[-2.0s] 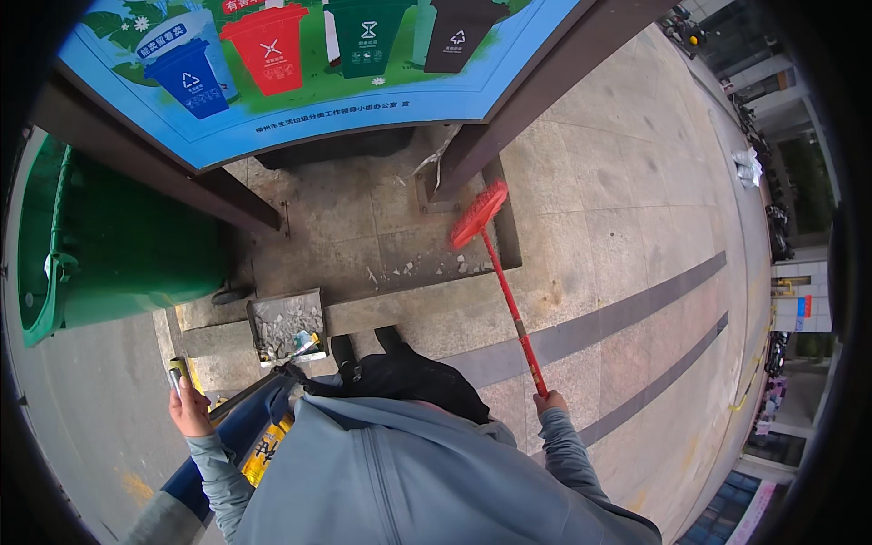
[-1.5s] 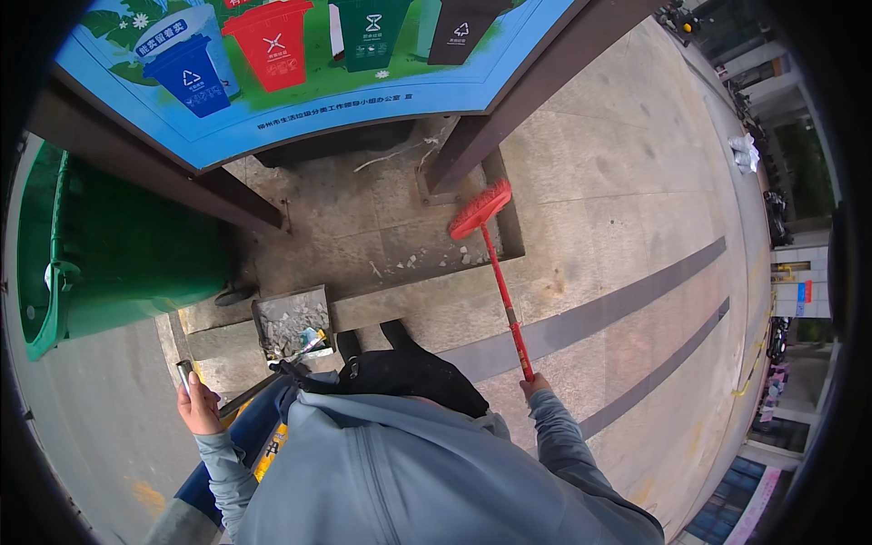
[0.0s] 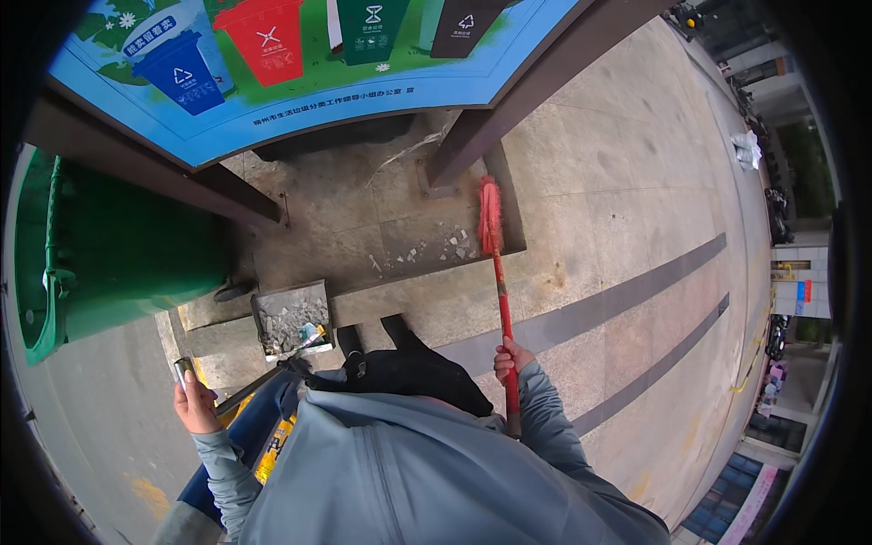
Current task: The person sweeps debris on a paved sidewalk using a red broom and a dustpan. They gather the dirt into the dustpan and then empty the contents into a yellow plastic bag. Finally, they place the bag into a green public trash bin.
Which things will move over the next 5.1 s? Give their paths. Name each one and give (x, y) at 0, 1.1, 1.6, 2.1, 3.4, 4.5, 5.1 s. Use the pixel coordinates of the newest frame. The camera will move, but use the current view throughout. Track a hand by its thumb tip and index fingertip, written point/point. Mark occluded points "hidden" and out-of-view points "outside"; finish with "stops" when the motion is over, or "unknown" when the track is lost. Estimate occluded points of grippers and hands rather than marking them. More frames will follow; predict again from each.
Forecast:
red broom: (500, 279) (467, 291) (461, 280) (433, 272) (393, 265) stops
long-handled metal dustpan: (293, 323) (280, 276) (316, 226) (317, 236) (310, 236) (303, 239) (304, 240)
left hand: (183, 374)/(196, 389) (200, 307)/(194, 318) (302, 256)/(293, 248) (303, 248)/(294, 242) (291, 250)/(283, 247) stops
right hand: (509, 337)/(500, 349) (463, 343)/(467, 347) (468, 352)/(476, 352) (457, 362)/(462, 359) (442, 357)/(444, 361) (427, 370)/(428, 370) (436, 373)/(440, 366)

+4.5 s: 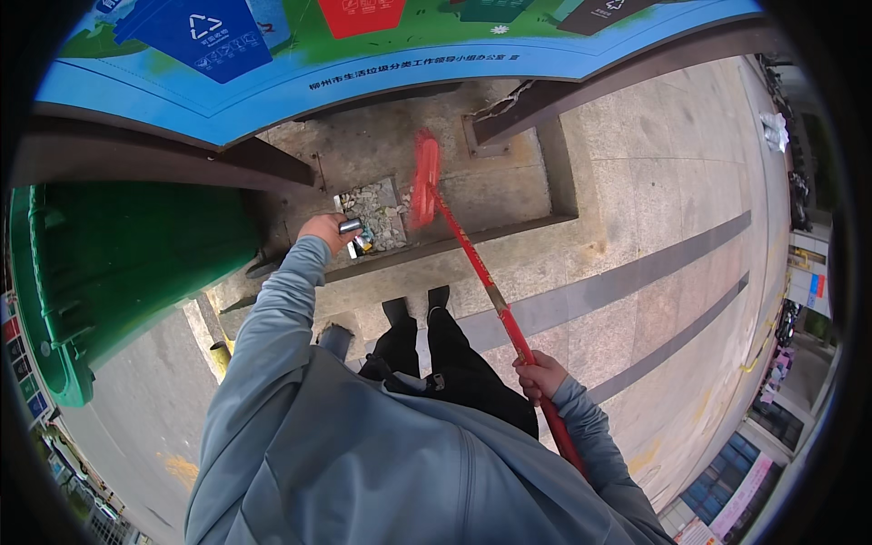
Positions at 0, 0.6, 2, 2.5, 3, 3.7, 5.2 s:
red broom: (476, 262) (478, 257) (470, 273) (436, 263) (438, 262) (539, 240) outside
long-handled metal dustpan: (371, 219) (371, 219) (343, 231) (338, 231) (332, 236) (354, 315) (467, 533)
left hand: (358, 231)/(346, 226) (359, 231)/(346, 226) (313, 250)/(307, 245) (302, 246)/(298, 239) (299, 250)/(292, 240) (297, 469)/(293, 478) (476, 542)/(481, 539)
right hand: (520, 370)/(518, 367) (525, 371)/(527, 362) (521, 357)/(526, 353) (488, 361)/(492, 353) (522, 386)/(518, 380) (575, 254)/(567, 260) outside

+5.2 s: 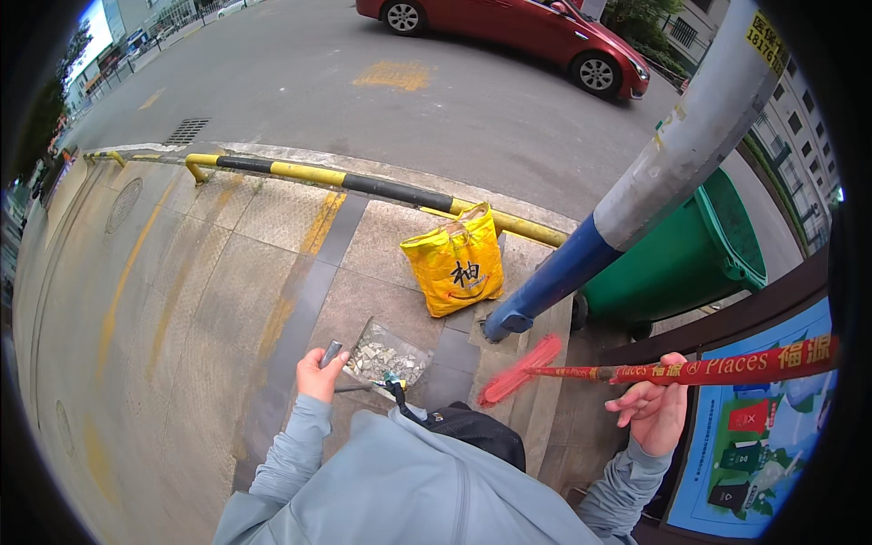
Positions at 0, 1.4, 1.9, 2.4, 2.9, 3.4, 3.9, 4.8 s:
red broom: (593, 373) (232, 201) (272, 114) (357, 62) (419, 87) (458, 86) (485, 63) (484, 60)
long-handled metal dustpan: (386, 361) (263, 217) (318, 129) (392, 85) (440, 117) (475, 124) (498, 101) (494, 82)
yellow woven bag: (456, 263) (456, 263) (456, 263) (456, 263) (457, 263) (458, 250) (490, 194) (563, 150)
left hand: (344, 356)/(336, 363) (261, 207)/(252, 210) (246, 95)/(240, 97) (328, 27)/(325, 31) (397, 36)/(395, 39) (443, 38)/(436, 39) (479, 37)/(473, 37) (480, 48)/(476, 48)
right hand: (683, 380)/(666, 358) (261, 173)/(262, 174) (469, 221)/(465, 225) (455, 262)/(457, 266) (453, 254)/(466, 269) (471, 257)/(469, 264) (524, 198)/(520, 199) (608, 143)/(605, 145)

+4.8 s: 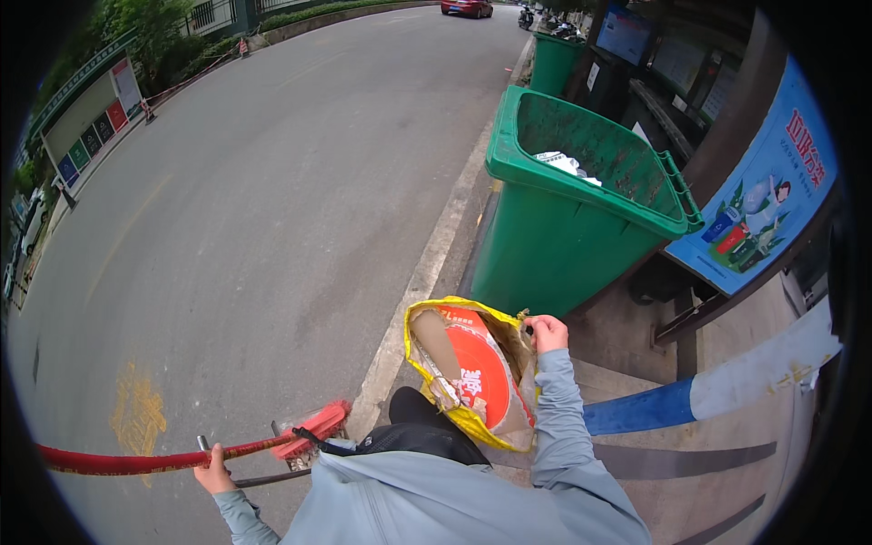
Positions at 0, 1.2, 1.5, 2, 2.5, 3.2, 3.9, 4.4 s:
red broom: (245, 448) (304, 139) (357, 98) (457, 75) (540, 93) (596, 145) (620, 145) (618, 143)
long-handled metal dustpan: (308, 447) (323, 208) (368, 160) (452, 133) (529, 145) (563, 182) (579, 169) (579, 167)
yellow woven bag: (471, 371) (437, 168) (458, 155) (511, 143) (555, 140) (592, 141) (675, 101) (669, 86)
left hand: (215, 446)/(215, 454) (313, 147)/(306, 146) (360, 104)/(356, 102) (461, 82)/(458, 79) (545, 103)/(542, 101) (593, 149)/(593, 148) (615, 146)/(614, 144) (632, 99)/(644, 110)
right hand: (535, 321)/(529, 323) (474, 168)/(473, 172) (491, 157)/(489, 162) (534, 154)/(531, 156) (566, 139)/(564, 142) (599, 123)/(597, 127) (695, 44)/(705, 55) (709, 58)/(720, 77)

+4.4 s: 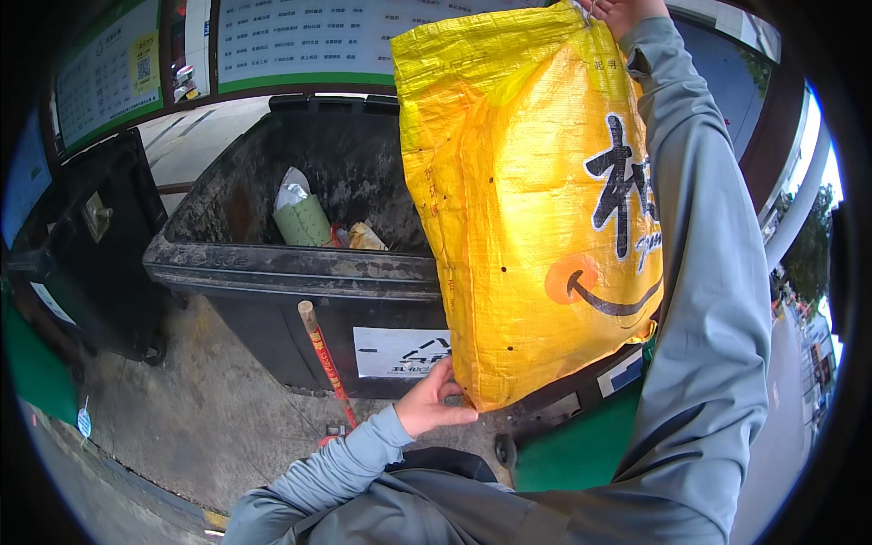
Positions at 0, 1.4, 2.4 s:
yellow woven bag: (534, 204) (535, 223) (503, 220)
left hand: (475, 413)/(469, 355) (462, 224)/(455, 207) (454, 248)/(443, 238)
right hand: outside (568, 191)/(571, 188) (529, 185)/(534, 185)

